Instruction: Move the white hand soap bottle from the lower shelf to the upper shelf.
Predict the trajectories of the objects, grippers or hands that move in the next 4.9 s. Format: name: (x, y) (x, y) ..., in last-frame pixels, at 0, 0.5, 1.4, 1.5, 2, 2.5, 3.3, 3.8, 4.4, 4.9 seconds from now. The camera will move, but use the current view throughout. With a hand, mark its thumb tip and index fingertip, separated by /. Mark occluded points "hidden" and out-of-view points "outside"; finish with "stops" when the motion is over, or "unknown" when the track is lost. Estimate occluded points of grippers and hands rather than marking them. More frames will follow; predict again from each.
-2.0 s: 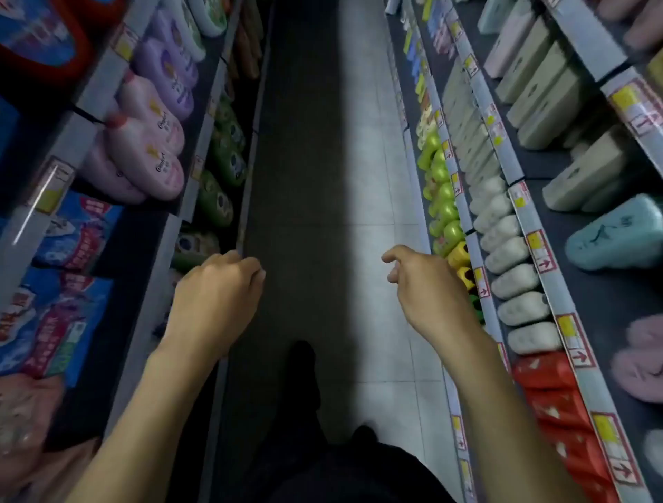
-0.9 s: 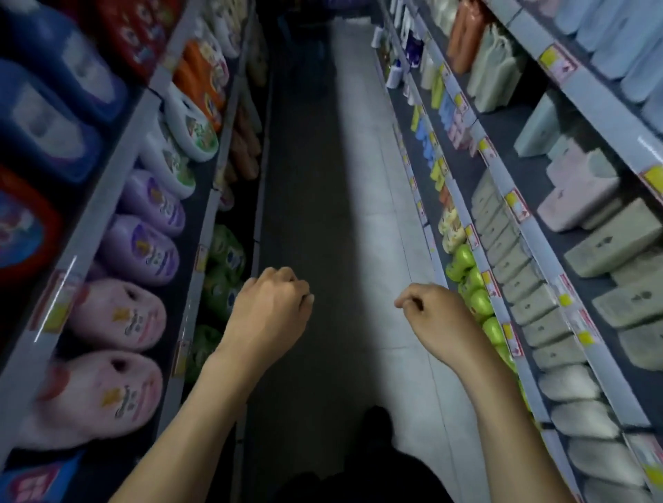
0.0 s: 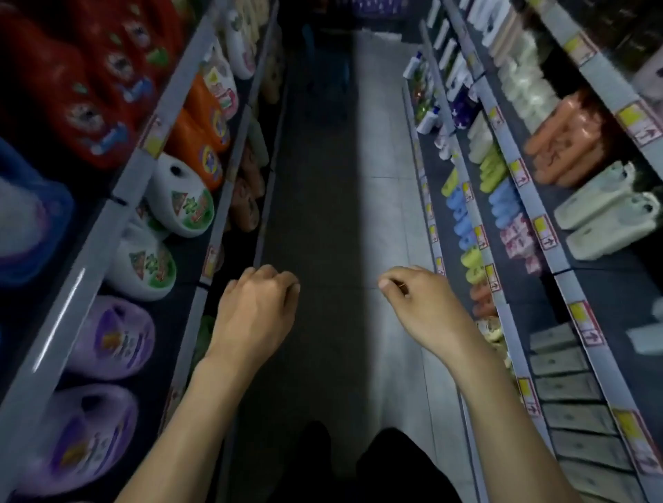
left hand: (293, 286)/(292, 283) (350, 135)/(346, 139) (328, 8)/(332, 7) outside outside outside outside outside outside (415, 7)/(414, 9)
right hand: (384, 281)/(377, 286) (415, 147)/(405, 155) outside/(380, 5) outside outside outside outside outside outside (417, 2)/(416, 6)

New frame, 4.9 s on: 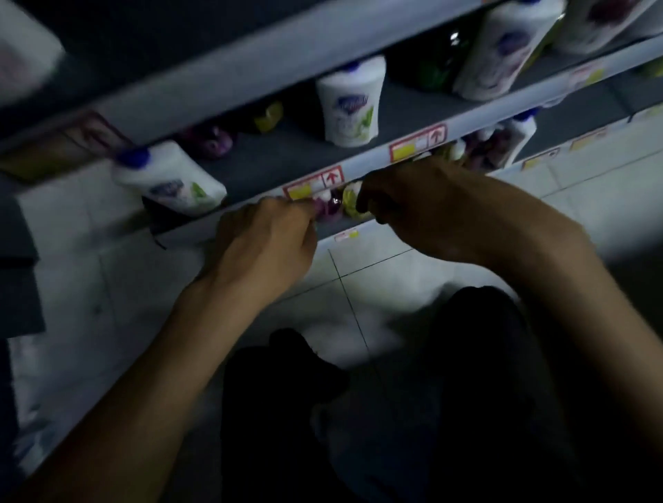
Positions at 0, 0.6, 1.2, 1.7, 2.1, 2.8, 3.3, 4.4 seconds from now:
white Safeguard pump bottle with pink flower label: (21, 52) (21, 52) (21, 52) (21, 52) (21, 52) outside outside outside
left hand: (311, 218)/(307, 221) (264, 267)/(258, 259) (242, 257)/(241, 248) (111, 217)/(119, 210) outside outside outside outside
right hand: (373, 191)/(361, 202) (326, 246)/(322, 225) (291, 249)/(279, 237) (222, 204)/(197, 205) (19, 81)/outside outside outside outside

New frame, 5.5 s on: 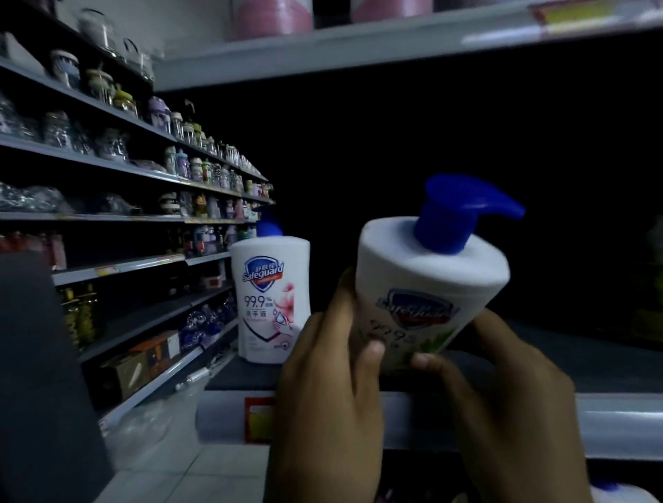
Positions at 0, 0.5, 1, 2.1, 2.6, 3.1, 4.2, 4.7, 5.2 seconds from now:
white Safeguard pump bottle with green leaf label: (425, 290) (296, 284) (285, 301) (263, 301) (259, 307) stops
white Safeguard pump bottle with green leaf label: outside outside outside outside outside outside hidden (413, 297) (393, 298)
left hand: (382, 336)/(377, 249) (256, 316)/(231, 253) (257, 324)/(232, 274) (222, 326)/(247, 304) (208, 346)/(229, 311) outside unknown
right hand: (400, 362)/(423, 306) (291, 343)/(291, 305) (281, 341)/(294, 305) (239, 386)/(257, 301) (262, 399)/(295, 314) outside unknown

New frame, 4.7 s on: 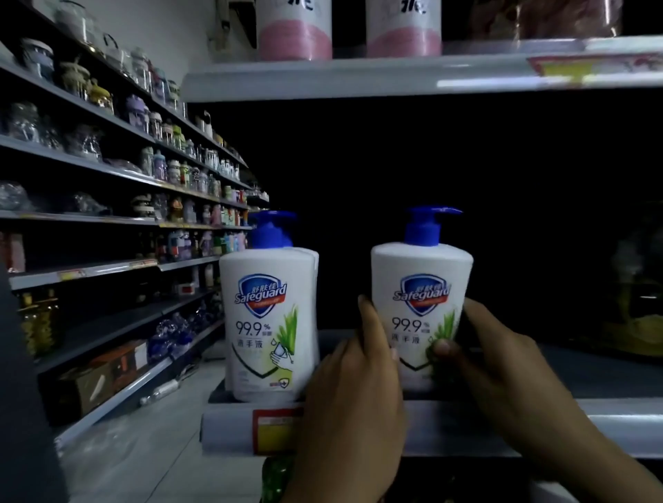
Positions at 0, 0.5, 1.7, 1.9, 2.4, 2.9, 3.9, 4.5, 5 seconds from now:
white Safeguard pump bottle with green leaf label: (420, 309) (396, 309) (354, 320) stops
clear green hand soap pump bottle: (278, 477) (278, 477) (278, 477) (278, 477) (291, 498) outside outside stops
clear pink hand soap pump bottle: outside outside outside outside outside outside outside outside (379, 493)
left hand: (402, 338)/(365, 263) (306, 366)/(229, 300) outside outside/(261, 477) (270, 502)/(281, 465) (269, 498)/(274, 466) outside outside/(353, 486) (391, 495)/(383, 498)
right hand: (428, 346)/(424, 315) (391, 359)/(411, 307) outside outside outside/(301, 489) outside/(324, 494) outside outside/(410, 491) outside/(444, 491)

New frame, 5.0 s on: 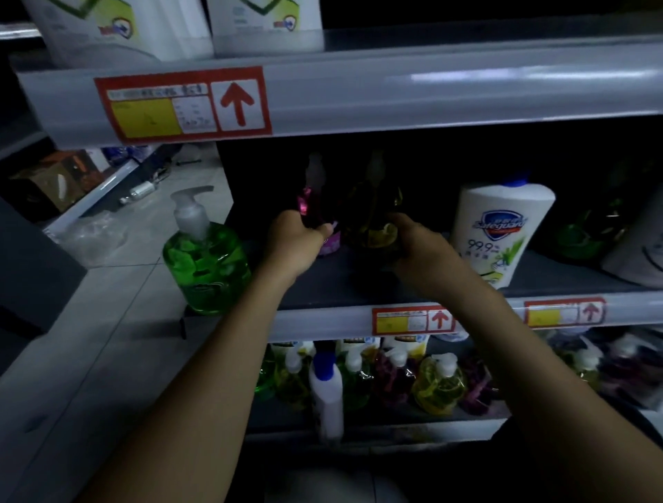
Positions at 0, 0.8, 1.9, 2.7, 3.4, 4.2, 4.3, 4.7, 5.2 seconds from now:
white Safeguard pump bottle with green leaf label: (104, 29) (104, 29) (104, 29) (104, 29) (104, 29) outside outside outside outside
clear pink hand soap pump bottle: (318, 220) (374, 226) stops
clear yellow hand soap pump bottle: (375, 220) (423, 214) stops
white Safeguard pump bottle with pink flower label: (326, 396) (326, 396) (319, 410) (403, 172) outside outside outside outside outside
left hand: (331, 222)/(325, 226) (313, 284)/(319, 287) (296, 415)/(308, 388) (389, 259)/(354, 145) outside outside outside outside (403, 98)/(413, 96)
right hand: (389, 257)/(381, 214) (371, 330)/(366, 333) (316, 430)/(318, 384) (489, 130)/outside outside (212, 15)/outside (200, 11)/outside (231, 12)/outside (656, 70)/(653, 21)

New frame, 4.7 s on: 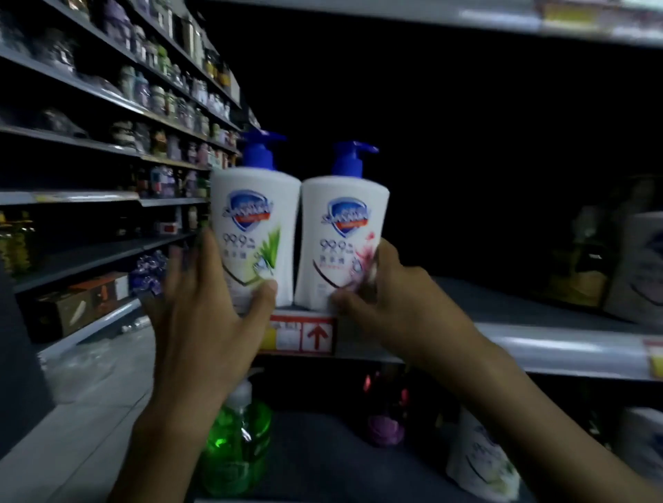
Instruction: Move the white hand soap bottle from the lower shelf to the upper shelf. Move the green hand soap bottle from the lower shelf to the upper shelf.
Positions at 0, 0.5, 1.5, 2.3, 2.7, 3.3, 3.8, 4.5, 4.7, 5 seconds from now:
white Safeguard pump bottle with pink flower label: (640, 268) (640, 268) outside (455, 242) (402, 241) (404, 246) hidden hidden hidden hidden
left hand: (270, 274)/(205, 220) (429, 362)/(433, 357) (625, 292)/(626, 264) (453, 249)/(455, 217) (329, 293)/(321, 231) (372, 444)/(383, 420) (375, 498)/outside outside outside outside
right hand: (331, 295)/(362, 257) (567, 370)/(559, 338) (636, 285)/outside (447, 273)/(446, 257) (397, 265)/(400, 245) (433, 466)/(420, 443) outside outside outside outside

